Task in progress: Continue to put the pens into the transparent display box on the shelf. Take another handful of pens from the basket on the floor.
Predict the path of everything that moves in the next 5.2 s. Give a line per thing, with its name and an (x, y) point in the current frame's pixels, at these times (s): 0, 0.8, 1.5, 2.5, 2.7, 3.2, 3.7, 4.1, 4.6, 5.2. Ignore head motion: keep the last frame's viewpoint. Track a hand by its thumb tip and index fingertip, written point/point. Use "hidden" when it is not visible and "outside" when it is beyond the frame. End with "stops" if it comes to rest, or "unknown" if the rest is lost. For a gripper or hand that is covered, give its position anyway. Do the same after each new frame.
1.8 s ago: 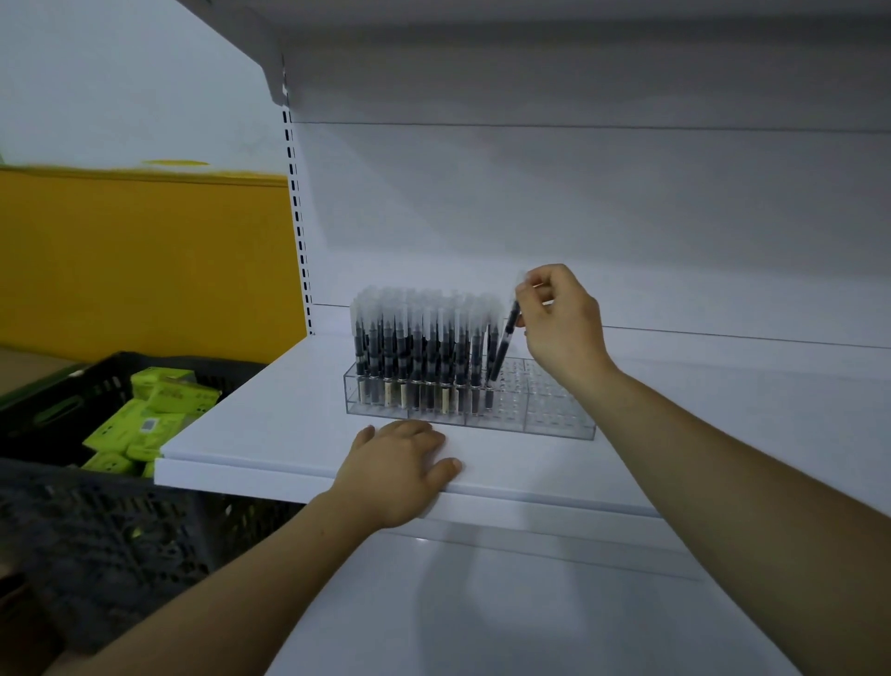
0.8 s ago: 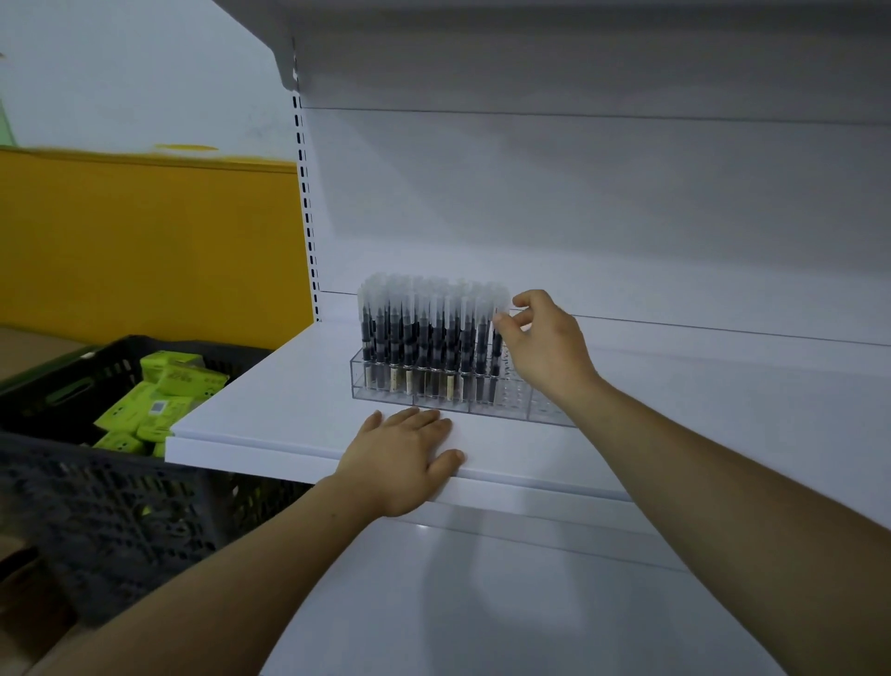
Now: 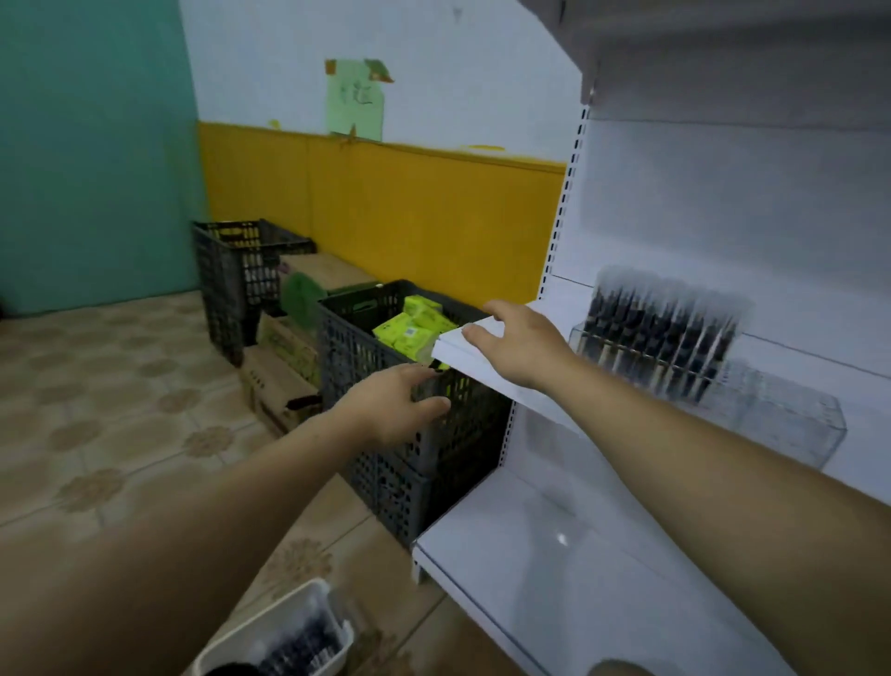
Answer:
handful of black pens: hidden (275, 665) (275, 665) outside outside (263, 666) (259, 668) (258, 666) (258, 598) (357, 425)
black pen with clear cap: hidden hidden hidden hidden hidden hidden hidden hidden (275, 577) (386, 417)
left hand: (451, 396)/(432, 362) (237, 554)/(207, 534) (253, 663)/(233, 659) (281, 670)/outside (275, 669)/(266, 672) (268, 660)/(266, 649) (269, 664)/(264, 651) (268, 658)/(264, 646) (272, 588)/(272, 576) (373, 427)/(381, 410)
right hand: (462, 320)/(481, 297) (256, 481)/(280, 452) (270, 623)/(289, 599) (274, 645)/(286, 628) (269, 645)/(276, 636) (262, 642)/(265, 643) (263, 637)/(260, 637) (264, 635)/(262, 640) (264, 570)/(266, 579) (372, 404)/(372, 402)

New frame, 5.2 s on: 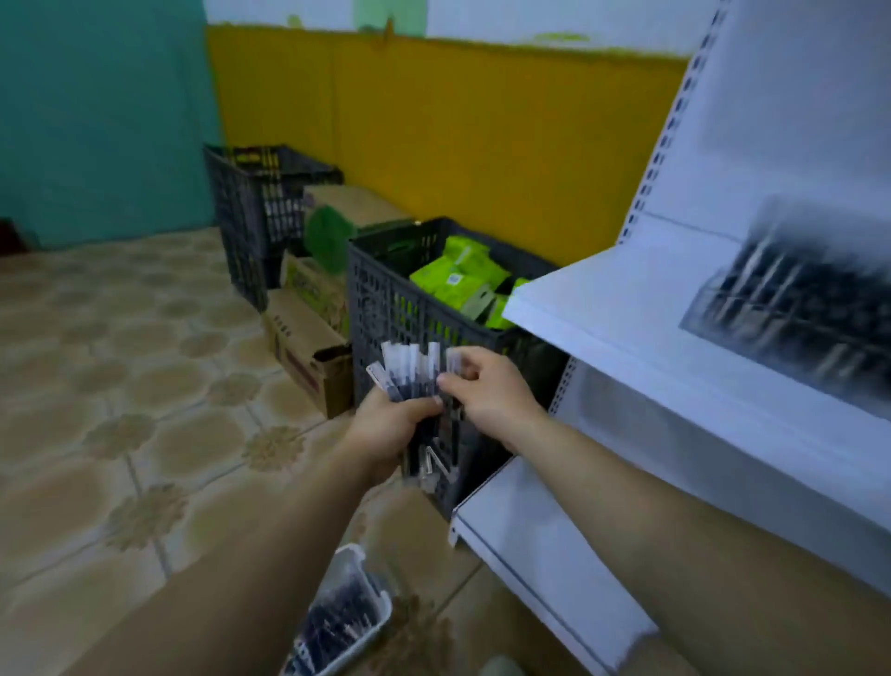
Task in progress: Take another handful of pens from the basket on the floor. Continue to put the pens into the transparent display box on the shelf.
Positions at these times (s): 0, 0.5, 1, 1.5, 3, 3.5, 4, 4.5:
handful of black pens: (419, 404) (791, 344) outside outside outside outside outside outside
black pen with clear cap: (454, 394) outside outside outside outside outside outside outside
left hand: (438, 406)/(449, 386) (818, 341)/(825, 332) outside outside outside outside outside outside
right hand: (437, 377)/(436, 374) outside outside outside outside outside outside outside

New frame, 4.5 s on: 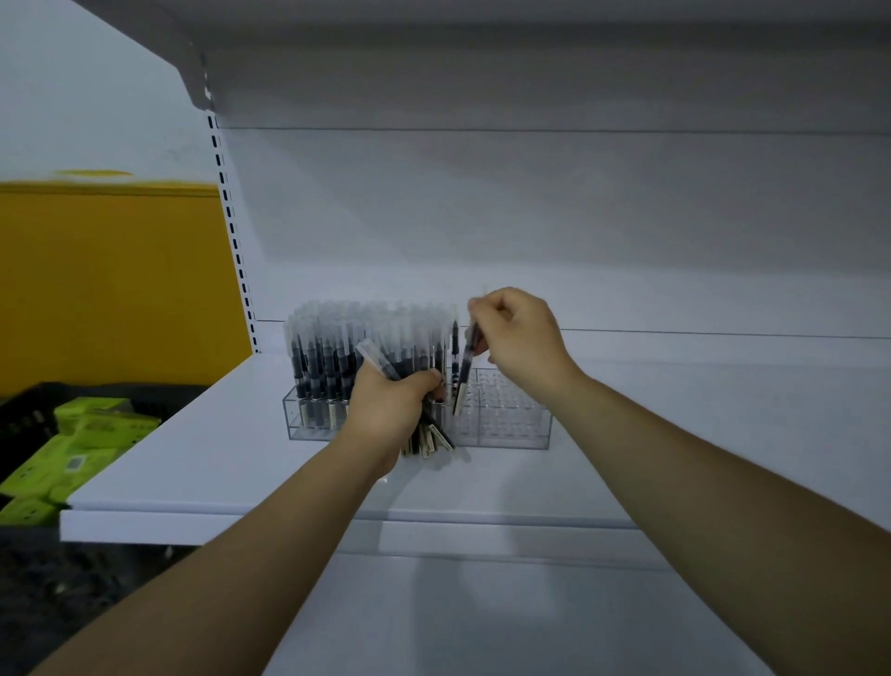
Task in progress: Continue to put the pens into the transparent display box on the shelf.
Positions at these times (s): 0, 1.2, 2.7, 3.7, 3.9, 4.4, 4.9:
handful of black pens: (414, 387) (407, 397) (402, 397) (416, 391) (408, 388) (394, 394) (396, 398)
black pen with clear cap: hidden hidden hidden (443, 364) (456, 358) (463, 334) (457, 365)
left hand: (432, 373)/(435, 365) (426, 387)/(433, 386) (424, 386)/(420, 380) (446, 365)/(455, 356) (433, 365)/(442, 366) (413, 382)/(417, 385) (412, 385)/(428, 392)
right hand: (470, 298)/(469, 317) (463, 318)/(467, 319) (464, 311)/(464, 311) (435, 314)/(438, 324) (464, 288)/(465, 301) (469, 292)/(471, 279) (454, 328)/(457, 322)

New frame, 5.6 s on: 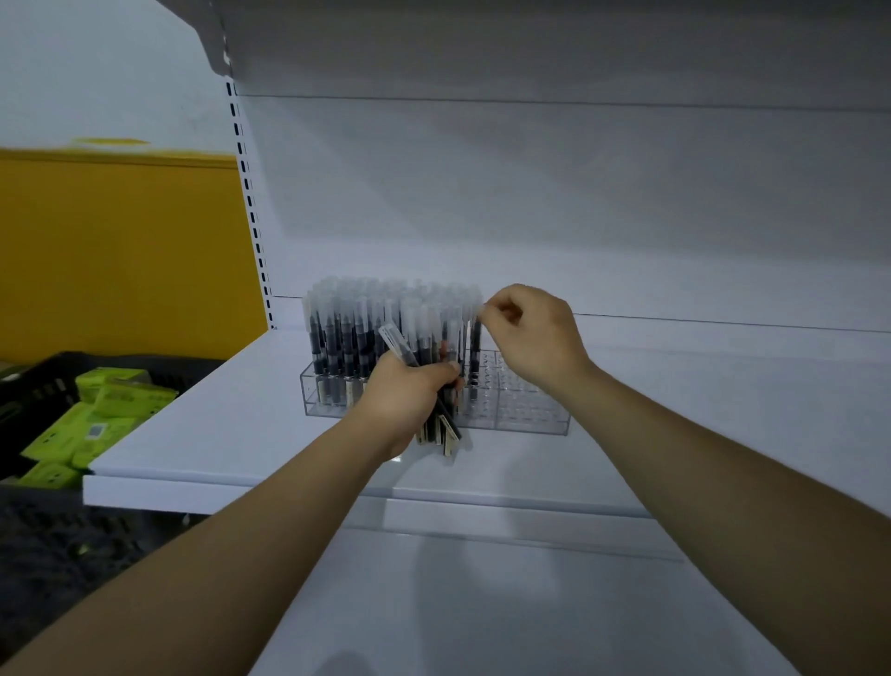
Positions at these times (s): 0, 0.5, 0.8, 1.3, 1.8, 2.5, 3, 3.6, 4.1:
handful of black pens: (426, 379) (409, 373) (405, 372) (405, 374) (417, 378) (404, 374) (405, 377) (417, 383) (428, 381)
black pen with clear cap: hidden (499, 333) (490, 320) (477, 344) (476, 349) hidden hidden hidden hidden
black pen with clear cap: hidden hidden hidden hidden hidden (493, 323) (484, 341) (474, 362) hidden
left hand: (453, 366)/(459, 362) (430, 362)/(433, 359) (424, 365)/(435, 359) (425, 364)/(430, 354) (441, 368)/(447, 367) (425, 364)/(430, 365) (427, 364)/(427, 372) (450, 362)/(440, 373) (457, 371)/(453, 375)
right hand: (482, 303)/(486, 314) (506, 268)/(506, 288) (503, 251)/(501, 260) (478, 299)/(478, 299) (476, 346)/(491, 353) (515, 253)/(506, 265) (492, 281)/(485, 296) (475, 314)/(483, 326) (438, 301)/(435, 301)

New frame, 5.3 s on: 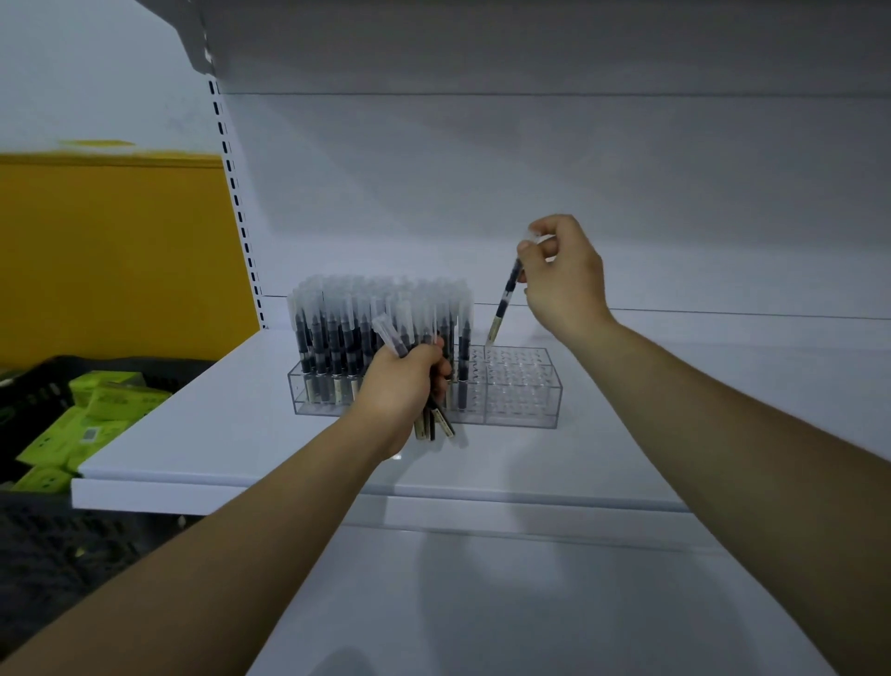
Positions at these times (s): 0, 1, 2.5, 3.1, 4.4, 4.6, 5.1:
black pen with clear cap: (508, 291) (479, 331) (478, 325) hidden hidden hidden hidden
black pen with clear cap: hidden hidden hidden hidden (457, 345) (471, 320) (499, 303)
left hand: (431, 351)/(444, 357) (439, 356)/(451, 354) (423, 343)/(439, 342) (425, 342)/(441, 342) (452, 338)/(469, 342) (435, 336)/(453, 335) (435, 342)/(429, 351)
right hand: (526, 238)/(527, 230) (479, 290)/(485, 287) (512, 252)/(510, 261) (502, 264)/(501, 273) (451, 294)/(453, 296) (495, 253)/(489, 260) (516, 246)/(508, 247)

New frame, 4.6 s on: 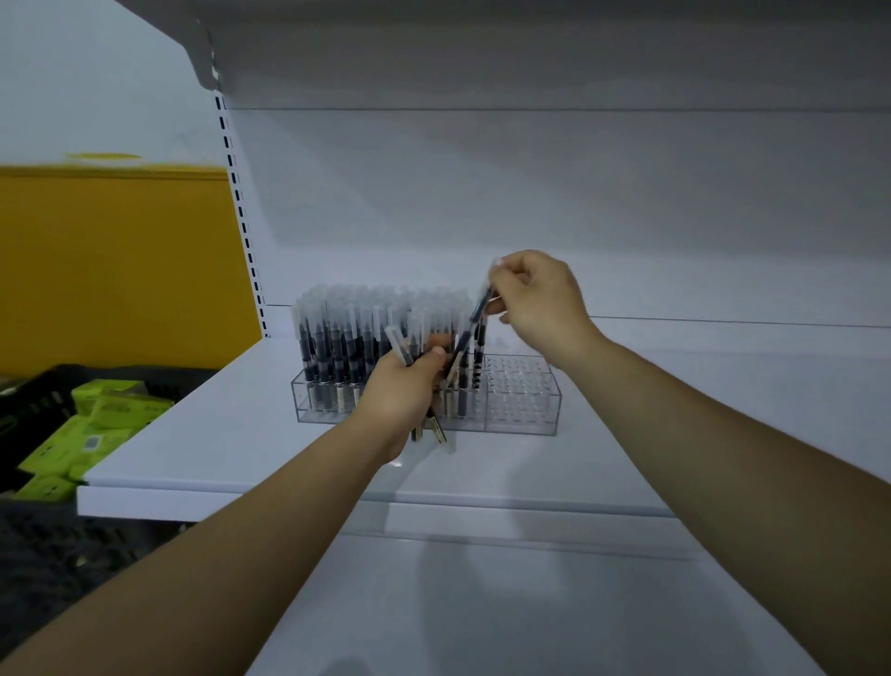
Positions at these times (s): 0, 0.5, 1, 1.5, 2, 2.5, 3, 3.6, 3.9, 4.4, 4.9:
handful of black pens: (419, 379) (414, 385) (417, 389) (421, 390) (404, 384) (413, 388) (411, 392) (411, 391) (416, 389) (433, 382) (439, 384)
black pen with clear cap: (471, 329) (499, 312) (480, 338) (479, 343) hidden hidden hidden hidden hidden hidden hidden
black pen with clear cap: hidden hidden hidden hidden (500, 319) (482, 343) (478, 351) hidden hidden hidden hidden
black pen with clear cap: hidden hidden hidden hidden hidden hidden hidden (499, 322) (494, 323) (480, 352) (477, 358)
left hand: (436, 345)/(453, 344) (436, 351)/(429, 360) (427, 366)/(443, 360) (442, 360)/(450, 355) (424, 344)/(433, 348) (426, 373)/(427, 362) (424, 370)/(428, 353) (431, 350)/(445, 352) (418, 373)/(420, 356) (431, 366)/(433, 340) (439, 381)/(443, 362)
right hand: (494, 264)/(488, 270) (515, 257)/(506, 258) (485, 294)/(485, 299) (480, 298)/(477, 316) (520, 259)/(515, 268) (486, 295)/(485, 299) (484, 312)/(491, 307) (510, 269)/(509, 283) (509, 281)/(505, 291) (485, 308)/(489, 321) (480, 319)/(492, 317)

